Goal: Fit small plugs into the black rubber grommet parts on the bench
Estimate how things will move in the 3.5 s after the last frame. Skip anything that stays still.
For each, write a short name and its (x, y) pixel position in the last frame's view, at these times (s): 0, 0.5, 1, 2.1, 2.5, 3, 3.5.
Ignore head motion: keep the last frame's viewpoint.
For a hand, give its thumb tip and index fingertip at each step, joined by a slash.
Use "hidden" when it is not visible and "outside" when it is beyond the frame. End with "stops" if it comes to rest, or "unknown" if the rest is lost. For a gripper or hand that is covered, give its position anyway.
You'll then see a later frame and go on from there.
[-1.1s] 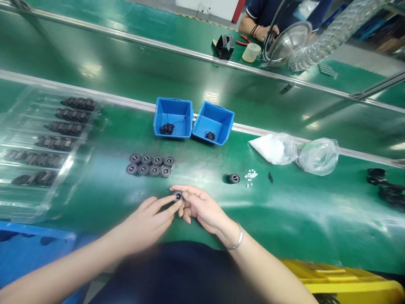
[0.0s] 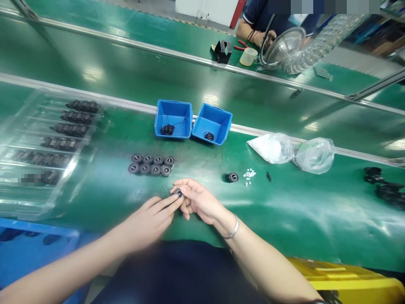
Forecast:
black round rubber grommet: (179, 193) (179, 193) (183, 172) (178, 162) stops
black round rubber grommet: (232, 177) (232, 177) (232, 177) (189, 189) stops
left hand: (167, 221)/(174, 216) (168, 220)/(179, 212) (176, 198)/(180, 193) (184, 200)/(190, 198) (172, 203)/(179, 200) (177, 207)/(186, 203) (176, 208)/(183, 205)
right hand: (181, 187)/(176, 185) (183, 187)/(177, 185) (197, 184)/(197, 172) (196, 199)/(196, 202) (193, 184)/(195, 190) (192, 183)/(194, 188) (184, 181)/(187, 183)

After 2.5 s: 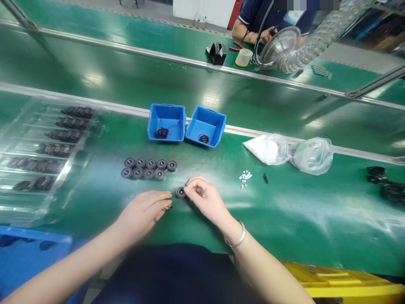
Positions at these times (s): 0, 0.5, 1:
right hand: (185, 188)/(187, 193) (184, 187)/(187, 191) (176, 185)/(180, 186)

